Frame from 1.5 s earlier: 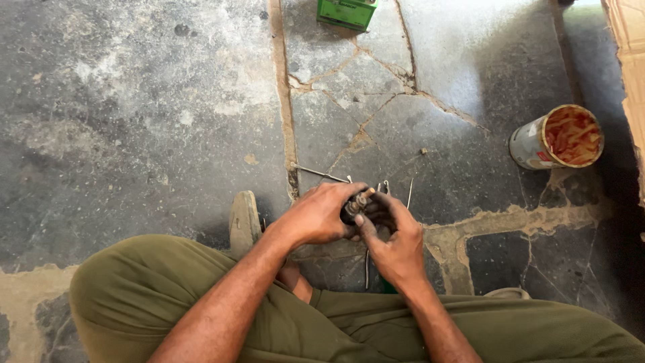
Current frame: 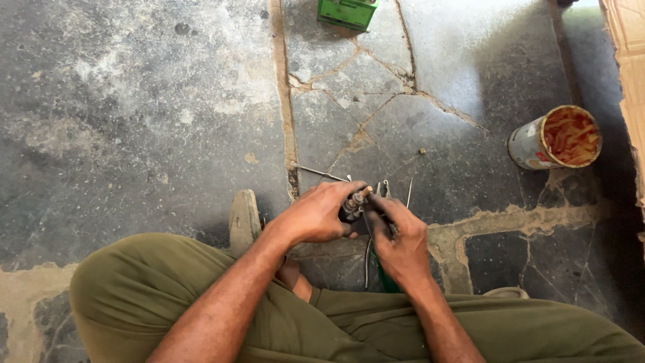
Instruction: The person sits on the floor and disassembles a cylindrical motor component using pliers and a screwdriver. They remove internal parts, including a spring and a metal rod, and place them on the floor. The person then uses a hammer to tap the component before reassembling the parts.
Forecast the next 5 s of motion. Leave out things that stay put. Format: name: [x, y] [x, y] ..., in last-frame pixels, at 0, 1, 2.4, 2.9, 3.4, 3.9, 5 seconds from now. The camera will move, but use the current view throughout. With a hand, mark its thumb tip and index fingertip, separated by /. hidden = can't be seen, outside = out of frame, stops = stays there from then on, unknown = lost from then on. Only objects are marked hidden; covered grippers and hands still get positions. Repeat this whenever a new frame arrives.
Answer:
black cylindrical motor body: [349, 213] [348, 213] [350, 215] [349, 215] [351, 215] [343, 203] [368, 209]
black end cap with terminals: [355, 202] [354, 202] [357, 205] [355, 204] [357, 205] [349, 193] [367, 196]
left hand: [354, 238]/[365, 189] [354, 239]/[366, 192] [357, 229]/[362, 193] [353, 234]/[360, 194] [353, 237]/[363, 195] [361, 226]/[356, 181] [372, 228]/[376, 176]
right hand: [373, 214]/[373, 194] [372, 215]/[372, 195] [366, 218]/[370, 207] [361, 220]/[368, 204] [365, 217]/[371, 209] [366, 228]/[365, 213] [350, 228]/[369, 197]

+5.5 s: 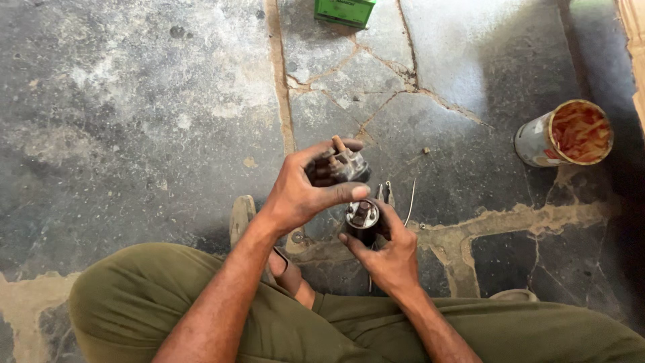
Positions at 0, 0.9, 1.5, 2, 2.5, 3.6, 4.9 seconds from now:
black cylindrical motor body: [362, 221] [384, 201] [384, 200] [382, 202] [381, 201] [370, 198] [334, 158]
black end cap with terminals: [345, 165] [325, 187] [337, 197] [339, 193] [340, 195] hidden [351, 210]
green-handled screwdriver: [388, 284] [388, 284] [388, 284] [388, 284] [388, 284] [388, 284] [377, 216]
left hand: [362, 195]/[357, 150] [332, 165]/[330, 190] [343, 190]/[340, 192] [346, 187]/[346, 178] [346, 187]/[345, 177] [381, 224]/[382, 176] [361, 175]/[327, 140]
right hand: [343, 236]/[367, 200] [364, 211]/[395, 190] [357, 215]/[390, 186] [356, 219]/[386, 189] [355, 218]/[387, 187] [360, 222]/[380, 182] [377, 226]/[387, 219]

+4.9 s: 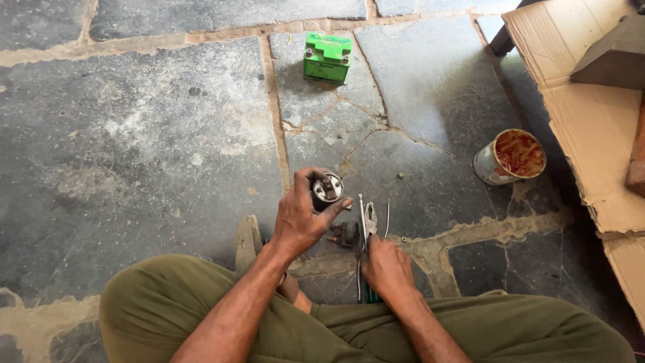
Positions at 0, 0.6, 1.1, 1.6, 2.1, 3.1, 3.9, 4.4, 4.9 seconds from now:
black cylindrical motor body: [326, 191] [314, 194] [294, 191] [294, 192] [293, 194] [294, 193] [297, 193] [290, 197] [292, 199]
pliers with one red grip: [370, 224] [370, 224] [355, 231] [361, 233] [339, 226] [301, 245] [307, 242] [304, 240] [310, 240]
green-handled screwdriver: [366, 242] [406, 243] [418, 251] stops
left hand: [349, 203]/[320, 177] [327, 185]/[308, 174] [280, 164]/[285, 170] [280, 164]/[287, 174] [281, 162]/[288, 171] [276, 163]/[291, 173] [285, 163]/[291, 174] [274, 175]/[289, 176] [277, 179]/[290, 179]
right hand: [367, 255]/[375, 248] [398, 233]/[413, 233] [362, 270]/[386, 250] [367, 266]/[382, 247] [345, 269]/[355, 239] [332, 280]/[315, 266] [330, 274]/[326, 254] [325, 272]/[326, 253] [337, 284]/[340, 241]

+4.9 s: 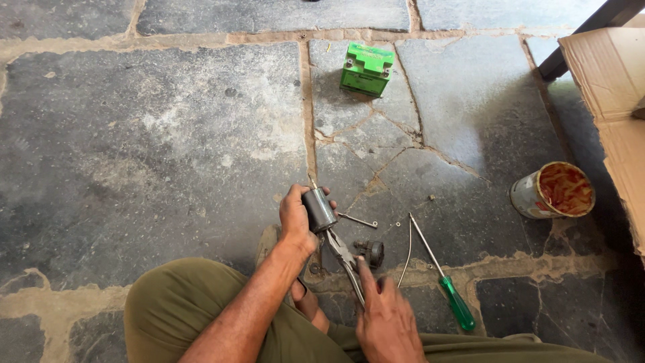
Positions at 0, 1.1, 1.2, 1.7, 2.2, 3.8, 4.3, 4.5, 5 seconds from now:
black cylindrical motor body: [319, 210] [315, 201] [316, 202] [322, 203] [324, 207] hidden [366, 212] [383, 224] [366, 217]
pliers with one red grip: [346, 261] [344, 269] [343, 270] [341, 268] [348, 266] hidden hidden [362, 282] [353, 281]
left hand: [305, 187]/[318, 188] [308, 181]/[318, 184] [308, 178]/[317, 182] [314, 178]/[319, 183] [321, 183]/[317, 187] unknown
right hand: [358, 303]/[364, 258] [356, 288]/[345, 278] [355, 290]/[343, 281] [360, 293]/[341, 284] [352, 293]/[355, 271] unknown

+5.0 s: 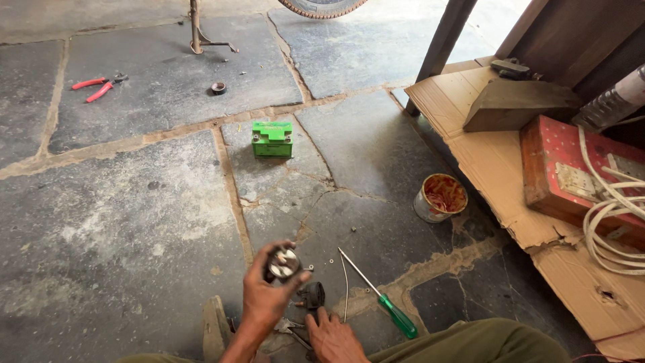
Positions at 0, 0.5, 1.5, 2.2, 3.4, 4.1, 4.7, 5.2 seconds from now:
black cylindrical motor body: [283, 265] [278, 264] [258, 265] [263, 265] [213, 255] [200, 250] stops
T-handle socket wrench: hidden hidden outside outside hidden [285, 299] stops
left hand: [308, 275]/[291, 246] [257, 250]/[281, 254] [240, 234]/[260, 239] [248, 235]/[264, 242] [176, 241]/[201, 242] [162, 238]/[192, 234] [161, 239]/[186, 234] [166, 237]/[185, 234]
right hand: [315, 336]/[316, 323] [381, 301]/[390, 268] outside outside unknown

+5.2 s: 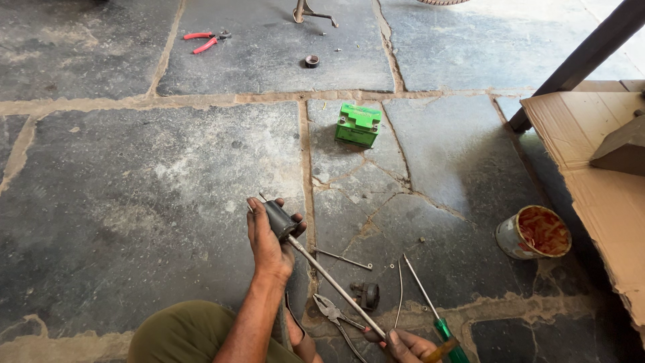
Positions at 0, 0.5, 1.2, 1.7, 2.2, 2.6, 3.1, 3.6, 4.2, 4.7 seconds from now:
black cylindrical motor body: [279, 220] [278, 220] [282, 221] [285, 225] [344, 249] [392, 288] [412, 271] [438, 269] [447, 271] [438, 275]
pliers with one red grip: [337, 318] [337, 318] [337, 318] [337, 318] [337, 318] [337, 318] [344, 316] [341, 298] [335, 290] [319, 265]
T-handle socket wrench: [341, 289] [338, 291] [339, 291] [367, 286] [432, 262] [465, 263] stops
left hand: [251, 202]/[266, 202] [250, 203]/[264, 203] [255, 200]/[270, 205] [261, 202]/[271, 211] [351, 243]/[333, 233] [413, 310]/[390, 266] [354, 330]/[327, 321] [348, 308]/[326, 303] [337, 295]/[327, 297] [327, 301]/[338, 290]
right hand: [392, 330]/[382, 338] [385, 336]/[376, 338] [378, 340]/[372, 329] [421, 334]/[407, 306] [436, 318]/[433, 281] [383, 319]/[405, 267] [399, 288]/[421, 261] [422, 281]/[440, 259] [433, 282]/[441, 264] [425, 290]/[456, 262]

